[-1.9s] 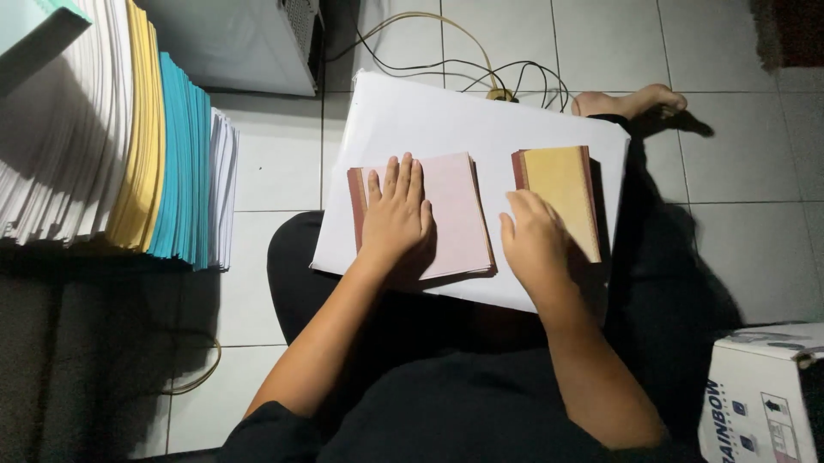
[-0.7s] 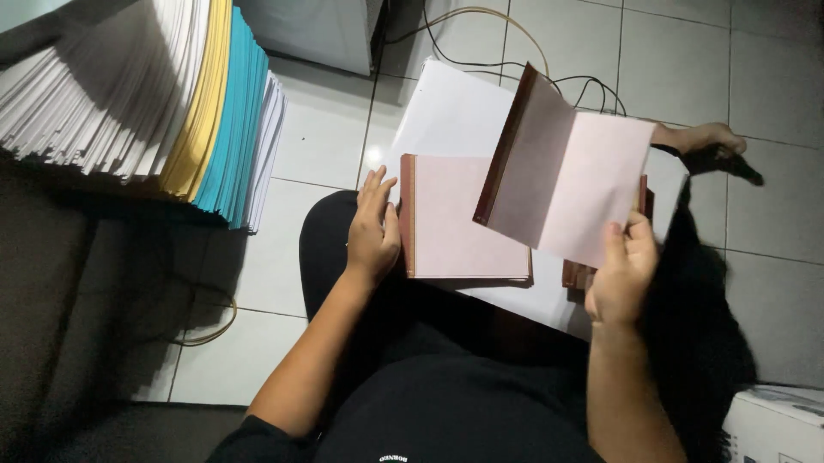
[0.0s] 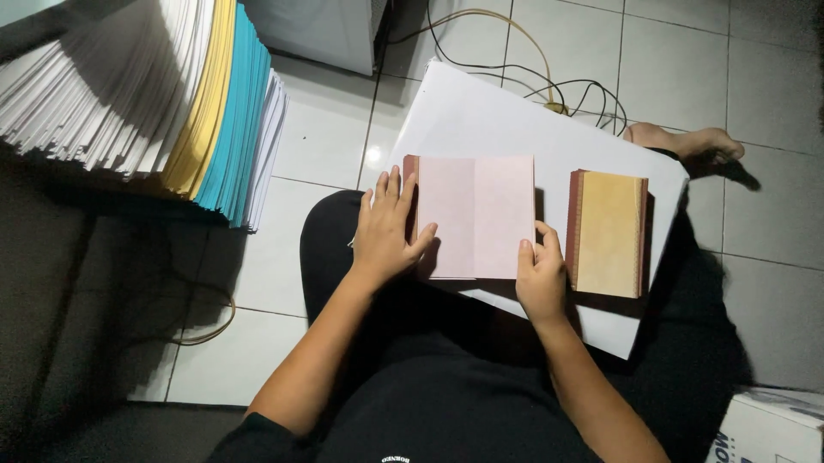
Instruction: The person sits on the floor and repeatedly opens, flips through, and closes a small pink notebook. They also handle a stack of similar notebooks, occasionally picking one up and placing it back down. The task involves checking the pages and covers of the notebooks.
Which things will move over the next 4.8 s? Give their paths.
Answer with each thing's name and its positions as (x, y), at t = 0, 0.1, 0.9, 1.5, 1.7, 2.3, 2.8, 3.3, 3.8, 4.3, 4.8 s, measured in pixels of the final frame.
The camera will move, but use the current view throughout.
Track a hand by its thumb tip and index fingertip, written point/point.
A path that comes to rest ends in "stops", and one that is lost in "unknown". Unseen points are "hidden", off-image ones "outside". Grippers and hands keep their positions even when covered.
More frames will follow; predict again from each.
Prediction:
yellow card with pink inside: (609, 233) (609, 233) (609, 233) (609, 233) (609, 233) (609, 233) (611, 227) (625, 181) (476, 214) stops
left hand: (437, 228)/(412, 174) (443, 233)/(418, 176) (453, 244)/(426, 180) (468, 204)/(465, 163) (467, 204)/(473, 163) (473, 200)/(473, 167) (489, 227)/(504, 207) (400, 210)/(407, 177) (425, 212)/(414, 174) (440, 222)/(425, 180) (441, 225)/(423, 179)
right hand: (533, 245)/(533, 228) (533, 245)/(535, 225) (492, 223)/(491, 187) (476, 243)/(476, 206) (479, 204)/(484, 167) (570, 266)/(605, 238) (594, 259)/(613, 236) (672, 258)/(675, 228) (518, 246)/(517, 223) (521, 250)/(513, 232) (521, 253)/(511, 233)

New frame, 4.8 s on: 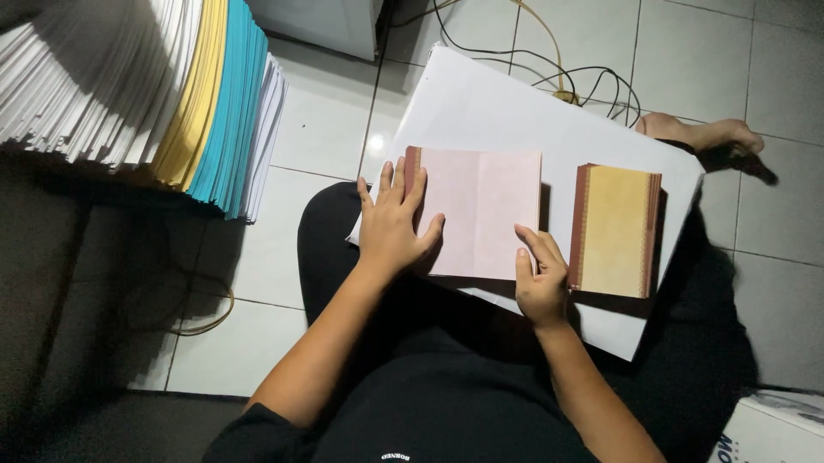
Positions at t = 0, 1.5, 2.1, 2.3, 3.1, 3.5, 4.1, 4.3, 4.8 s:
stack of open pink cards: (472, 215) (472, 215) (472, 215) (472, 215) (505, 215) (506, 224) (515, 230) (513, 236) (486, 201)
yellow card with pink inside: (475, 213) (469, 214) (469, 214) (469, 214) (504, 217) (505, 227) (515, 233) (513, 239) (487, 201)
left hand: (441, 218)/(423, 171) (453, 195)/(473, 167) (477, 195)/(483, 157) (462, 195)/(464, 146) (441, 203)/(438, 184) (459, 212)/(477, 177) (459, 236)/(444, 199) (465, 241)/(450, 204) (449, 191)/(415, 154)
right hand: (522, 249)/(513, 228) (471, 214)/(473, 177) (485, 206)/(503, 167) (506, 224)/(546, 187) (551, 230)/(555, 219) (534, 231)/(544, 182) (563, 245)/(580, 210) (564, 220)/(569, 207) (525, 204)/(535, 192)

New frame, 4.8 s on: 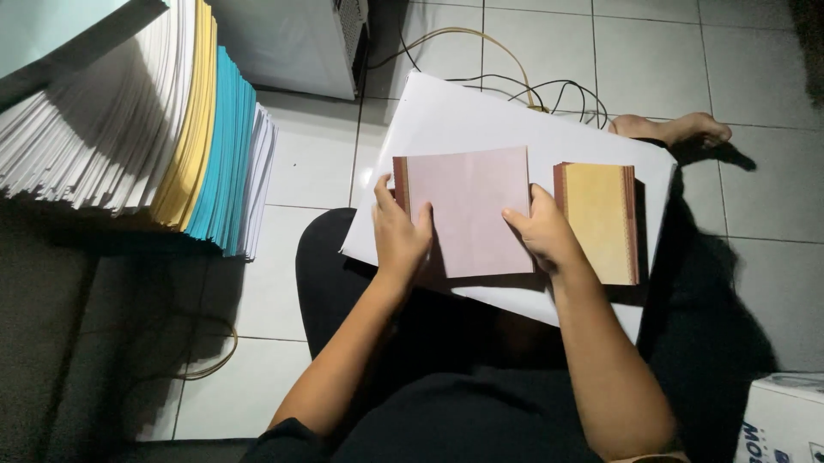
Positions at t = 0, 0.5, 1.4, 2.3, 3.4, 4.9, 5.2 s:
yellow card with pink inside: (597, 223) (597, 223) (597, 214) (460, 213) (462, 219) stops
left hand: (427, 208)/(390, 177) (473, 234)/(476, 196) (455, 229)/(453, 198) (421, 229)/(397, 185) (428, 239)/(400, 189) (465, 211)/(457, 171) (467, 238)/(467, 196)
right hand: (504, 212)/(512, 199) (555, 223)/(559, 207) (653, 243)/(654, 247) (505, 226)/(506, 217) (511, 230)/(513, 220) (474, 235)/(489, 197) (475, 237)/(487, 197)

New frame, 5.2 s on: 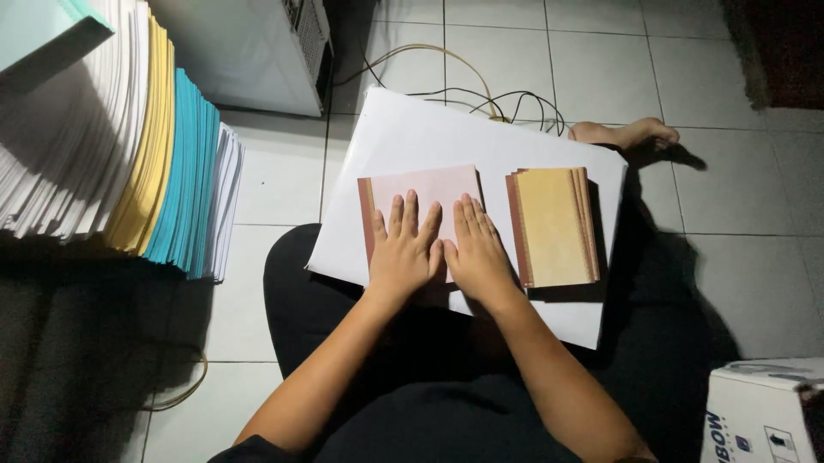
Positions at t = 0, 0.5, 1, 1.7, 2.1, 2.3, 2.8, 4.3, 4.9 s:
yellow card with pink inside: (552, 226) (552, 226) (559, 230) (429, 224) (432, 225) (431, 224) (430, 226) (421, 228) (421, 228)
left hand: (439, 244)/(437, 203) (442, 242)/(439, 203) (412, 234)/(415, 206) (373, 227)/(357, 193) (391, 236)/(372, 198) (392, 237)/(372, 198) (394, 238)/(372, 198) (414, 225)/(411, 182) (427, 220)/(419, 184)
right hand: (447, 243)/(457, 204) (512, 257)/(560, 224) (598, 245)/(595, 232) (478, 233)/(486, 210) (478, 234)/(488, 209) (477, 236)/(489, 210) (479, 241)/(493, 206) (435, 263)/(433, 225) (444, 225)/(456, 191)

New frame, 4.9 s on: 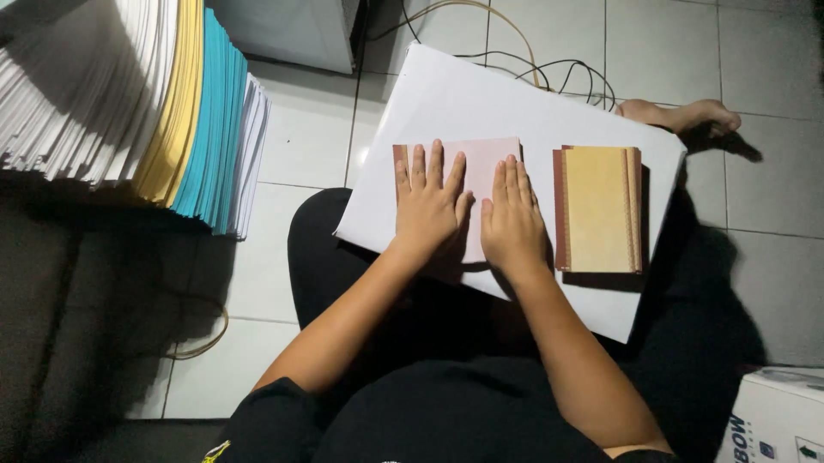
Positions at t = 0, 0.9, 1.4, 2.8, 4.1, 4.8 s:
white lap board: (514, 192) (513, 201) (536, 185) (519, 212) (511, 213) (499, 214)
stack of open pink cards: (460, 202) (462, 210) (474, 198) (468, 231) (456, 235) (456, 237)
stack of folded yellow cards: (597, 210) (593, 221) (617, 215) (592, 223) (574, 231) (576, 217)
yellow card with pink inside: (460, 201) (462, 208) (476, 194) (465, 230) (456, 234) (454, 238)
yellow card with pink inside: (597, 208) (593, 221) (615, 217) (591, 223) (567, 232) (574, 217)
left hand: (467, 194)/(461, 155) (379, 176)/(363, 170) (373, 167)/(368, 166) (386, 212)/(365, 207) (360, 212)/(350, 209) (361, 225)/(351, 220)
right hand: (485, 201)/(500, 166) (642, 235)/(633, 233) (681, 243)/(675, 227) (637, 224)/(654, 214) (637, 239)/(638, 227) (639, 215)/(674, 189)

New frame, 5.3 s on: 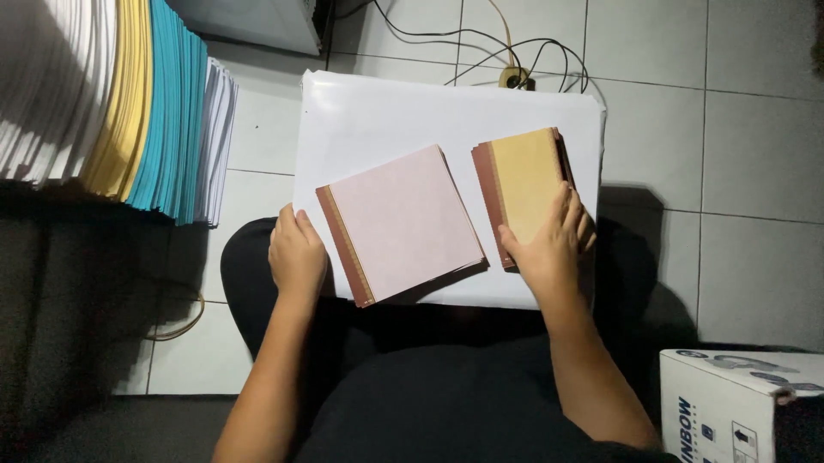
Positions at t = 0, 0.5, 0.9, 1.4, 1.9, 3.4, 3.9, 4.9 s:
yellow card with pink inside: (528, 195) (530, 193) (494, 165) (396, 225) (402, 223) (390, 228) stops
left hand: (300, 213)/(299, 209) (344, 249)/(347, 234) (302, 256)/(303, 234) (332, 241)/(314, 202) (371, 245)/(334, 203) (383, 187)/(379, 154) (370, 196)/(362, 155) (382, 247)/(396, 212)
right hand: (499, 231)/(563, 184) (554, 223)/(561, 225) (555, 234)/(556, 218) (456, 243)/(462, 212) (459, 246)/(472, 211) (405, 252)/(396, 202) (420, 301)/(417, 229) (484, 241)/(511, 211)

